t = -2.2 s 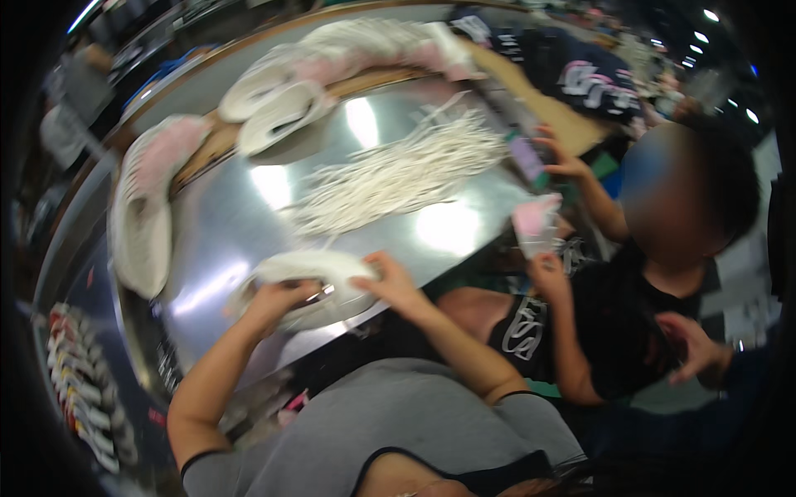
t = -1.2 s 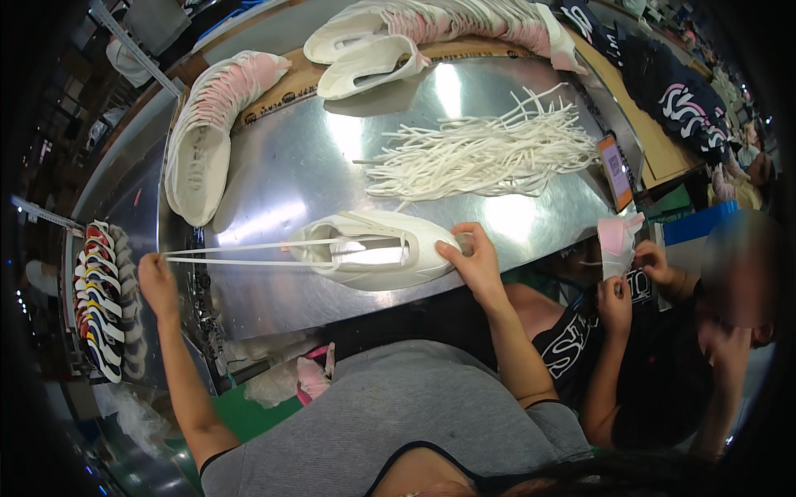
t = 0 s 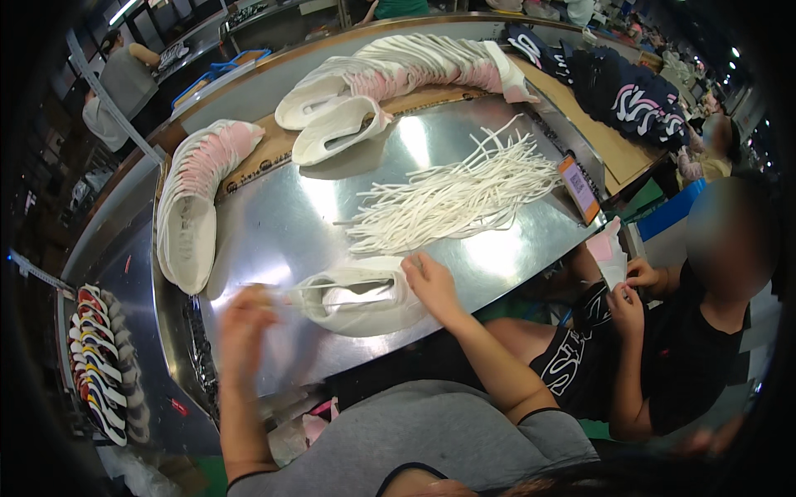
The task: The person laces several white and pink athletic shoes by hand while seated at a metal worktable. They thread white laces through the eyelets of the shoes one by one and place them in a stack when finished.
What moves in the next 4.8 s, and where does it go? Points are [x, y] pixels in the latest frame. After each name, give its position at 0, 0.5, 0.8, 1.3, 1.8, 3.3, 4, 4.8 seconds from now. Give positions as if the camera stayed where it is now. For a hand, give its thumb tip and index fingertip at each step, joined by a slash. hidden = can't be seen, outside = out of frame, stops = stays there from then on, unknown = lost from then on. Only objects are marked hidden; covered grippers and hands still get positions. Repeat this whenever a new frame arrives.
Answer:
white shoelace: [342, 296] [401, 307] [402, 311] [385, 291] [389, 315] [376, 309] [390, 318] [386, 307]
left hand: [265, 313]/[266, 307] [387, 297]/[381, 287] [354, 301]/[355, 313] [373, 306]/[368, 302] [373, 309]/[366, 305] [368, 330]/[364, 325] [378, 331]/[371, 323] [382, 334]/[376, 324]
right hand: [403, 263]/[408, 263] [391, 294]/[389, 288] [384, 291]/[385, 277] [380, 307]/[390, 282] [397, 307]/[400, 303] [386, 282]/[383, 276] [411, 319]/[407, 307] [384, 328]/[394, 320]

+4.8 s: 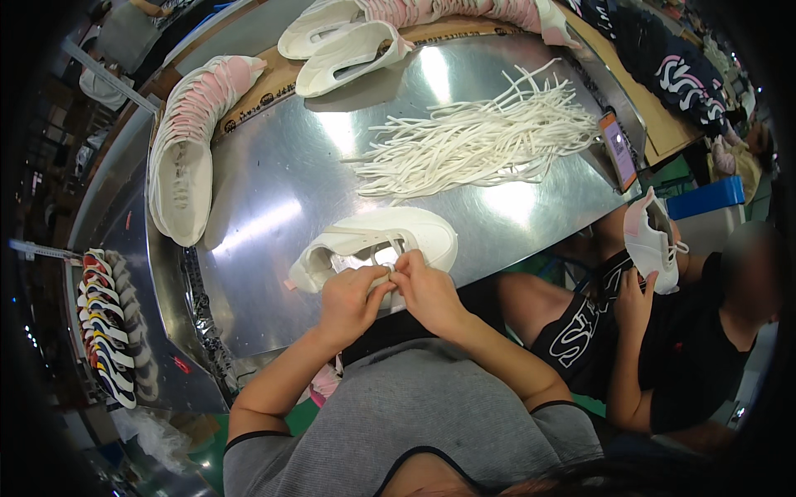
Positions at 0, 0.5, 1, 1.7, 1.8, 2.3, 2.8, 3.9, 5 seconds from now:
white and pink shoe upper: [376, 251] [381, 261] [393, 273] [381, 273] [383, 272] [395, 263] [394, 269] [398, 232] [397, 251]
white shoelace: [396, 255] [393, 266] [419, 269] [404, 279] [405, 279] [401, 282] [410, 275] [424, 248] [421, 251]
left hand: [390, 287]/[383, 275] [386, 300]/[382, 296] [396, 310]/[391, 287] [392, 273]/[377, 253] [392, 274]/[377, 253] [388, 276]/[380, 252] [376, 263]/[374, 240] [410, 273]/[402, 268] [417, 278]/[401, 264]
right hand: [393, 278]/[404, 269] [406, 278]/[407, 269] [436, 224]/[436, 214] [418, 274]/[421, 266] [415, 275]/[418, 267] [398, 275]/[403, 265] [428, 256]/[437, 245] [441, 267]/[441, 262] [429, 243]/[431, 242]

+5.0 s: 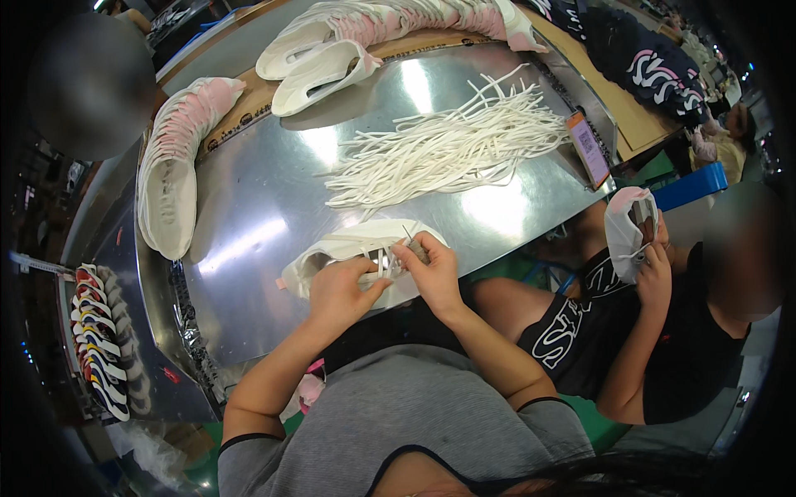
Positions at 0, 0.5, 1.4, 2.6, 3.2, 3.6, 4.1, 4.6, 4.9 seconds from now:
white and pink shoe upper: [367, 258] [369, 257] [359, 258] [350, 275] [355, 273] [356, 273] [349, 278] [367, 270] [370, 266]
white shoelace: [389, 258] [396, 255] [370, 276] [374, 275] [381, 278] [380, 284] [365, 283] [371, 273] [359, 274]
left hand: [387, 284]/[372, 272] [385, 283]/[369, 275] [371, 296]/[366, 298] [359, 276]/[338, 251] [373, 273]/[353, 251] [366, 276]/[348, 253] [336, 277]/[327, 246] [340, 270]/[336, 234] [347, 268]/[344, 234]
right hand: [396, 250]/[399, 249] [407, 289]/[412, 285] [387, 296]/[377, 275] [372, 259]/[372, 249] [394, 272]/[396, 260] [388, 275]/[389, 266] [381, 263]/[385, 246] [392, 248]/[393, 234] [366, 270]/[368, 265]

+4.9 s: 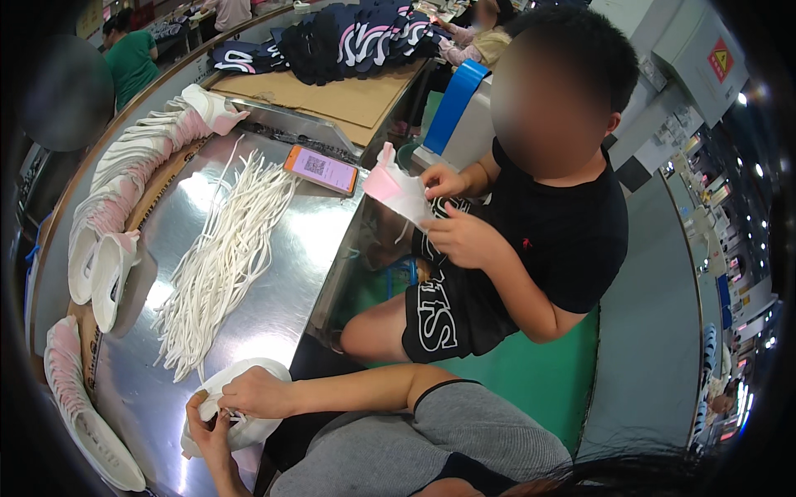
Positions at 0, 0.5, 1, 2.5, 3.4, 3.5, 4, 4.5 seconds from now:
white shoelace: [233, 415] [234, 418] [225, 406] [236, 390] [237, 392] [240, 392] [258, 401] [262, 399]
left hand: [226, 415]/[204, 393] [225, 414]/[204, 396] [217, 398]/[210, 385] [253, 418]/[237, 411] [248, 418]/[236, 411] [256, 421]/[242, 413] [264, 426]/[257, 415] [264, 425]/[271, 417]
right hand: [234, 408]/[232, 405] [237, 411]/[238, 408] [263, 461]/[256, 462] [261, 406]/[268, 404] [260, 411]/[269, 407] [256, 410]/[265, 408] [241, 373]/[241, 363] [243, 376]/[241, 366]

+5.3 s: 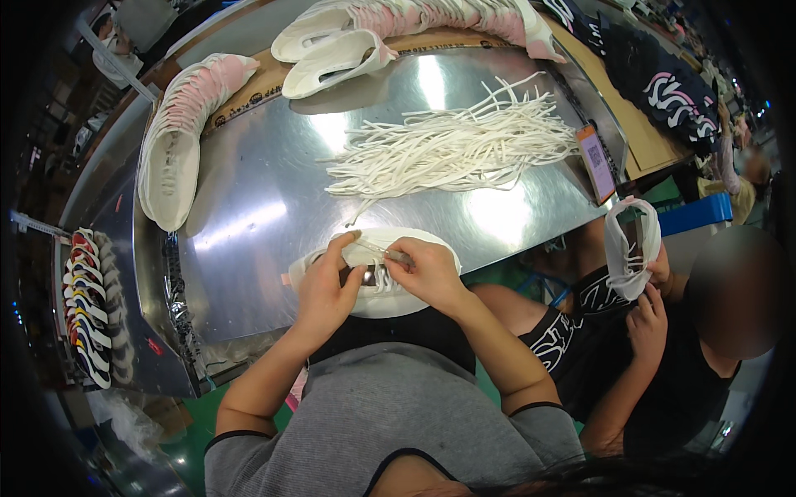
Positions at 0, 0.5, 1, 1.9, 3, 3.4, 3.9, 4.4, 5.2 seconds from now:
white and pink shoe upper: [376, 271] [374, 261] [374, 258] [370, 258] [192, 203] [178, 189] [174, 181] stops
white shoelace: [384, 271] [387, 264] [388, 265] [395, 266] [212, 197] [179, 184] [171, 182] stops
white and pink shoe upper: [336, 63] [336, 63] [336, 63] [336, 63] [336, 63] [336, 63] [336, 63] [336, 63] [301, 99]
left hand: [361, 272]/[354, 243] [368, 266]/[362, 243] [370, 267]/[367, 232] [380, 260]/[376, 227] [232, 225]/[227, 210] [224, 155]/[200, 143] unknown
right hand: [386, 264]/[392, 257] [396, 297]/[392, 284] [404, 289]/[400, 280] [418, 260]/[419, 253] [397, 231]/[392, 229] [543, 188]/[552, 173] [696, 310]/[710, 283] unknown

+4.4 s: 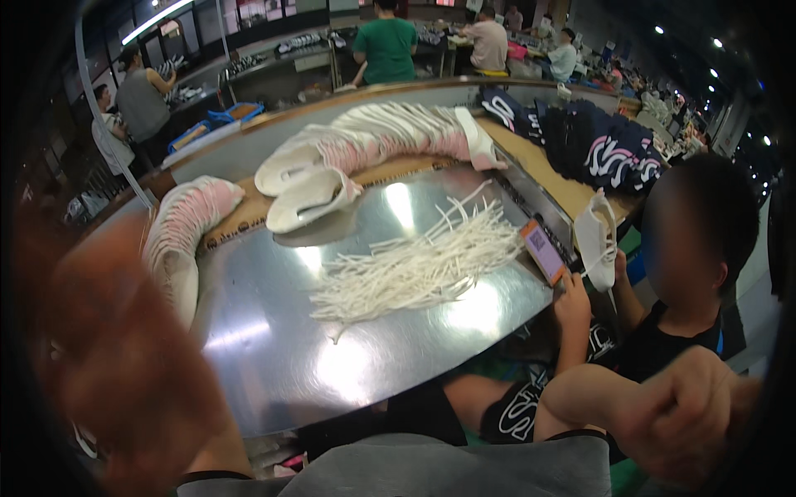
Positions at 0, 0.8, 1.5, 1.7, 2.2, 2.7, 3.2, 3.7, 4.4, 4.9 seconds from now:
white and pink shoe upper: [312, 200] [287, 236] [320, 364] [315, 361] [315, 364] [321, 357] [317, 363] [317, 367] [318, 381] [311, 370]
white shoelace: hidden [471, 220] [465, 142] [606, 281] [368, 386] [350, 357] [352, 374] [344, 373] [362, 363] [353, 384]
left hand: [110, 422]/[46, 266] [284, 263]/[282, 246] [267, 372]/[276, 356] [275, 371]/[290, 376] [305, 376]/[294, 366] [327, 342]/[349, 347] [332, 363]/[346, 358] [336, 366]/[342, 358] [354, 377]/[353, 366] [334, 375]/[334, 361]

